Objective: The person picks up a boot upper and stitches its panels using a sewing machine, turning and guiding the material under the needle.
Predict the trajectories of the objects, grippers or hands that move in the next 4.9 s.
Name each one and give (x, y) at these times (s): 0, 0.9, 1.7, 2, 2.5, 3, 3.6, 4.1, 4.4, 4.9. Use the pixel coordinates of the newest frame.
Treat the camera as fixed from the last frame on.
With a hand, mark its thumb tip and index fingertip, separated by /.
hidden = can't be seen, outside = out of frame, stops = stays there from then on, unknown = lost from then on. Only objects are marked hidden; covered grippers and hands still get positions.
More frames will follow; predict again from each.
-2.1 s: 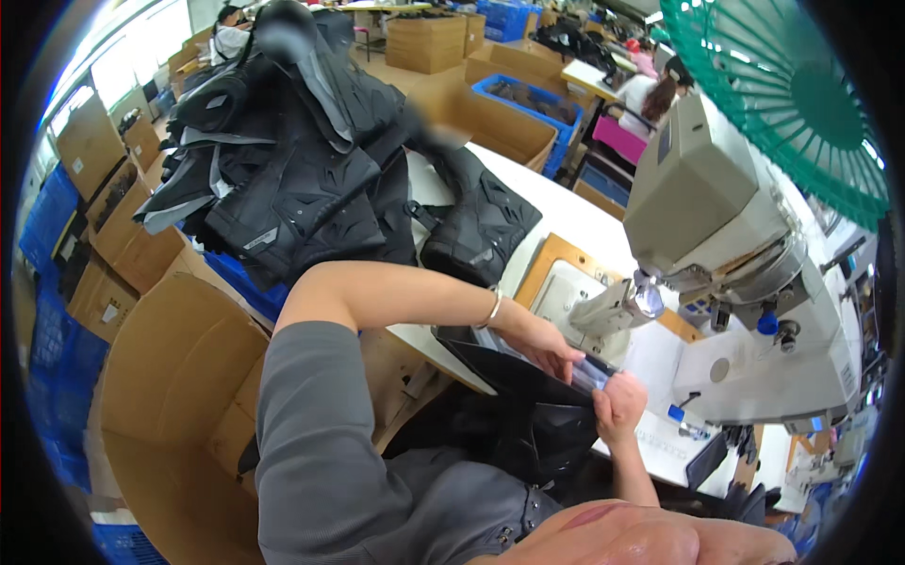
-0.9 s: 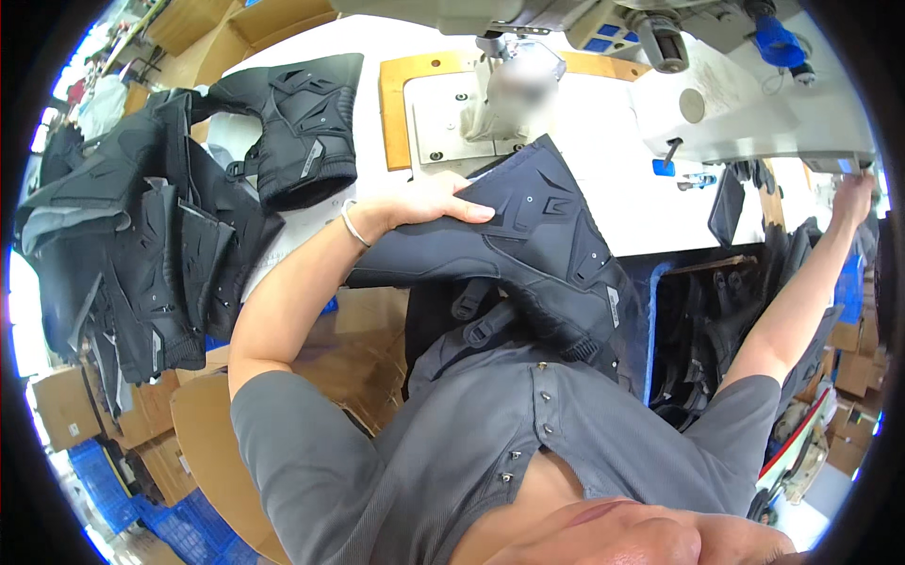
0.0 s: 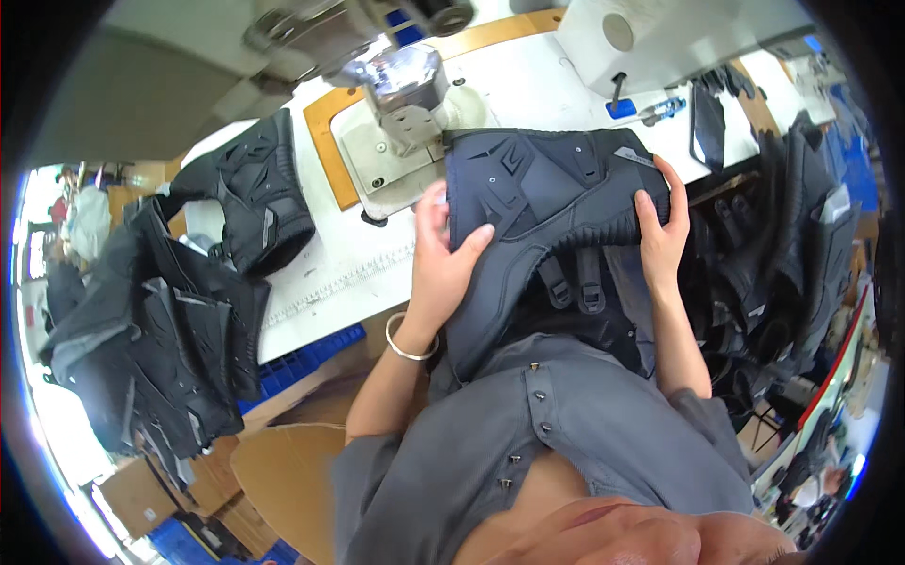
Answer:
black boot upper with straps: (544, 201) (542, 199) (521, 212) (529, 213) (531, 215) (551, 223) (556, 227) (553, 222) (592, 144) (477, 113)
left hand: (494, 228)/(475, 192) (482, 256)/(468, 204) (485, 258)/(491, 233) (495, 261)/(503, 238) (496, 258)/(509, 243) (498, 258)/(504, 264) (501, 273)/(508, 261) (498, 274)/(500, 267) (513, 195)/(522, 179) (380, 141)/(392, 131)
right hand: (642, 195)/(660, 162) (635, 199)/(655, 166) (526, 237)/(490, 213) (537, 248)/(505, 232) (532, 244)/(512, 239) (591, 214)/(581, 177) (652, 227)/(650, 197) (652, 221)/(648, 188) (714, 171)/(713, 145) (601, 48)/(605, 28)

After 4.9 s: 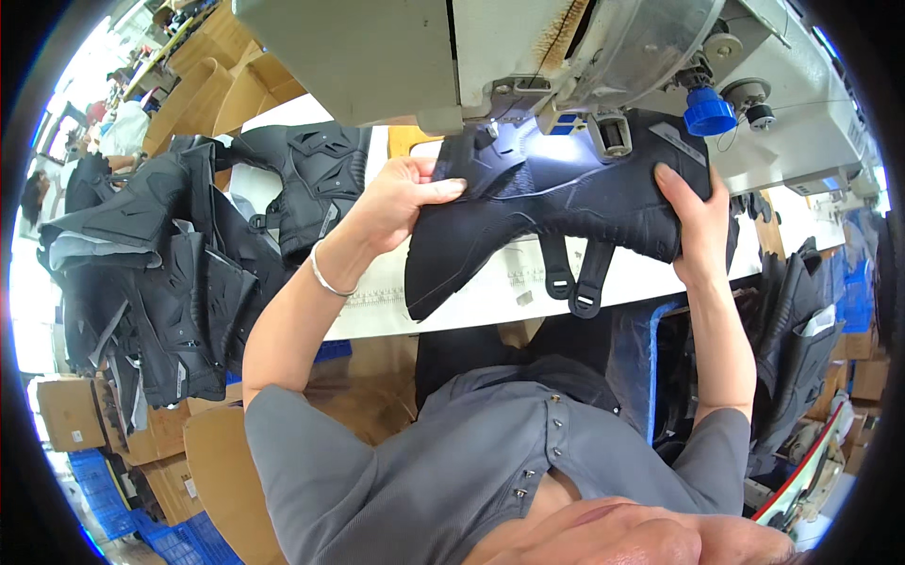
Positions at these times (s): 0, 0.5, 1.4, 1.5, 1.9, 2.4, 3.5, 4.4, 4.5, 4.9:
black boot upper with straps: (552, 191) (532, 181) (530, 180) (526, 181) (527, 181) (527, 178) (515, 177) (510, 177) stops
left hand: (464, 186)/(473, 180) (442, 177)/(446, 170) (449, 170)/(448, 156) (449, 171)/(452, 151) (447, 172)/(450, 152) (442, 168)/(448, 159) (467, 156)/(464, 144) (462, 174)/(458, 177) (460, 177)/(452, 187) (460, 176)/(443, 196)
right hand: (661, 168)/(666, 149) (634, 144)/(637, 137) (633, 150)/(637, 140) (633, 150)/(637, 140) (635, 133)/(634, 128) (637, 143)/(650, 124) (590, 201)/(575, 169) (607, 164)/(618, 164) (609, 161)/(618, 161) (606, 174)/(605, 171)

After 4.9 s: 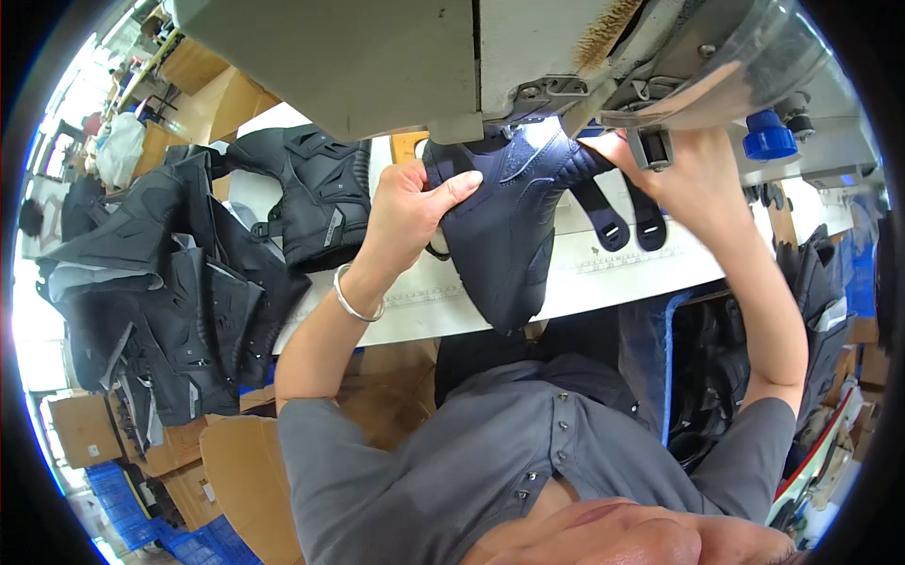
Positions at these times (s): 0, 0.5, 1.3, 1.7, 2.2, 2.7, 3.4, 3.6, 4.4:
left hand: (470, 178)/(453, 199) (453, 162)/(473, 167) (467, 169)/(481, 167) (476, 171)/(427, 196) (477, 178)/(459, 197) (477, 178)/(474, 188) (484, 169)/(472, 200) (483, 171)/(478, 187) (474, 144)/(487, 154)
right hand: (626, 174)/(625, 171) (602, 226)/(624, 180) (596, 108)/(596, 112) (585, 126)/(581, 110) (592, 122)/(586, 112) (590, 121)/(579, 108) (582, 109)/(578, 92) (580, 108)/(576, 97) (627, 181)/(600, 136)

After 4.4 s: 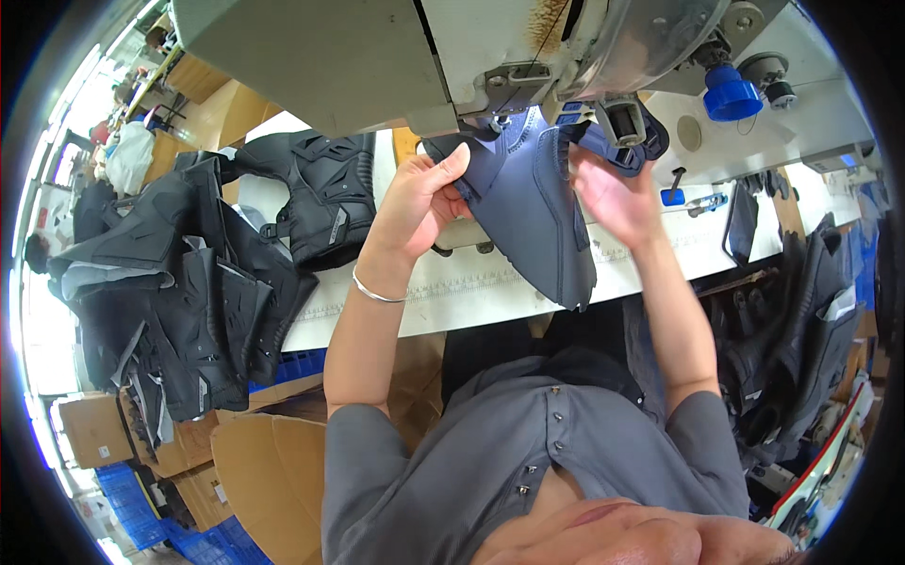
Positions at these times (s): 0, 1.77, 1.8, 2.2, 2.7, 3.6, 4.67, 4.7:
black boot upper with straps: (523, 169) (524, 166) (525, 166) (507, 157) (508, 151) (507, 144) (425, 242) (424, 244)
left hand: (460, 144)/(474, 153) (463, 135)/(473, 141) (463, 138)/(474, 143) (459, 140)/(470, 139) (461, 148)/(477, 160) (454, 133)/(472, 154) (371, 267)/(350, 212) (373, 268)/(352, 214)
right hand: (614, 170)/(588, 128) (522, 109)/(521, 135) (527, 114)/(527, 133) (542, 232)/(533, 173) (572, 184)/(543, 150) (589, 155)/(542, 133) (509, 194)/(503, 204) (509, 194)/(503, 206)

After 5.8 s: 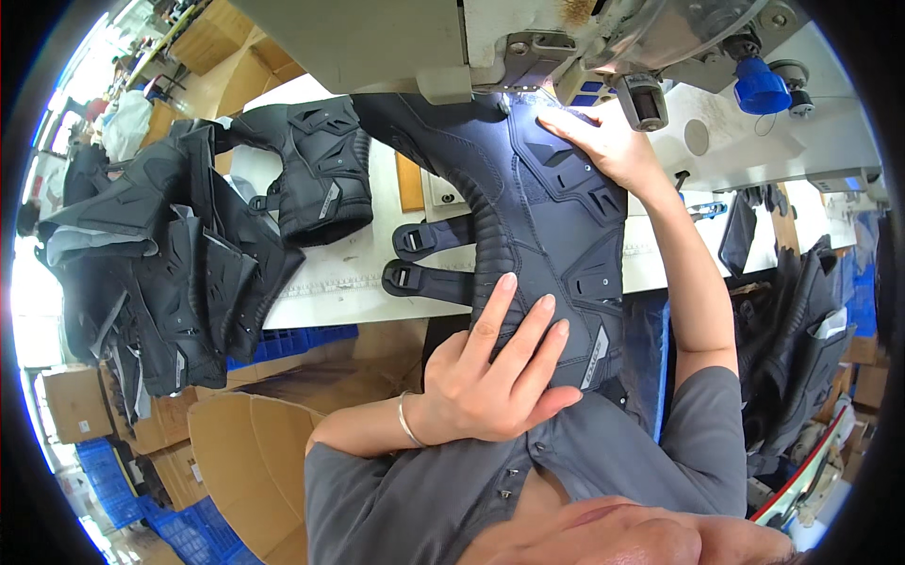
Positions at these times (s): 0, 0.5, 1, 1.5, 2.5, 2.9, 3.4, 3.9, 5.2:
black boot upper with straps: (537, 226) (546, 221) (547, 219) (536, 217) (472, 212) (460, 209) (458, 192) (468, 166) (443, 141)
left hand: (574, 387)/(557, 324) (557, 358)/(559, 310) (547, 334)/(556, 291) (481, 309)/(511, 277) (525, 341)/(511, 301) (517, 328)/(513, 282) (504, 303)/(506, 247) (491, 268)/(496, 206) (386, 185)/(391, 122)
right hand: (549, 124)/(556, 122) (546, 113)/(549, 100) (547, 118)/(552, 94) (551, 118)/(541, 88) (568, 129)/(558, 129) (565, 119)/(559, 115) (566, 117)/(560, 111) (563, 118)/(564, 98) (561, 146)/(549, 166)

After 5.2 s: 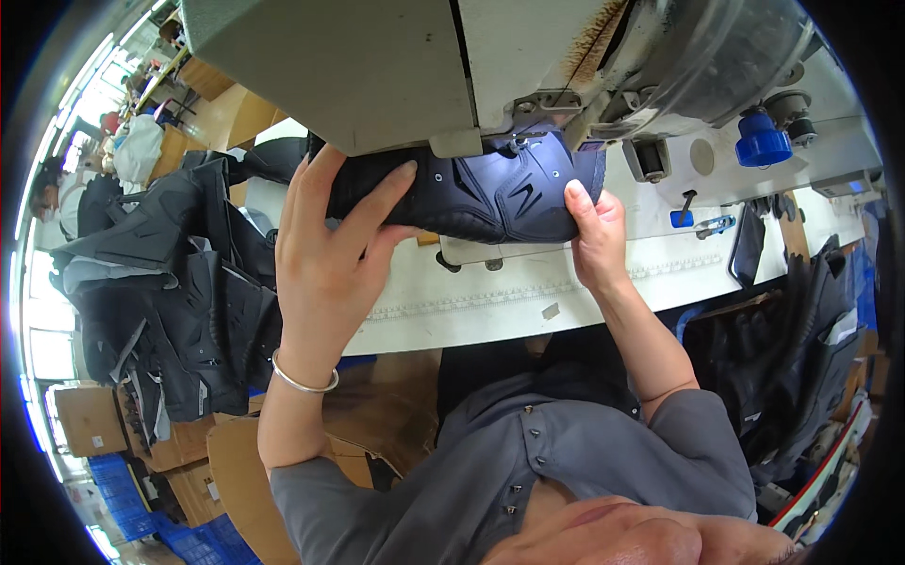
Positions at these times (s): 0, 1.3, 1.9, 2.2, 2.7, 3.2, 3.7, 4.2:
black boot upper with straps: (452, 184) (459, 177) (458, 182) (444, 179) (416, 264) (413, 256) stops
left hand: (399, 230)/(400, 171) (391, 211)/(390, 156) (401, 216)/(395, 156) (389, 226)/(385, 162) (427, 347)/(395, 332) (419, 338)/(384, 322) (410, 336)/(383, 318) (404, 337)/(398, 319)
right hand: (567, 179)/(557, 200) (562, 187)/(547, 201) (566, 177)/(547, 182) (550, 169)/(537, 182) (535, 251)/(517, 256) (531, 247)/(516, 252) (531, 254)/(514, 255) (529, 295)/(523, 281)

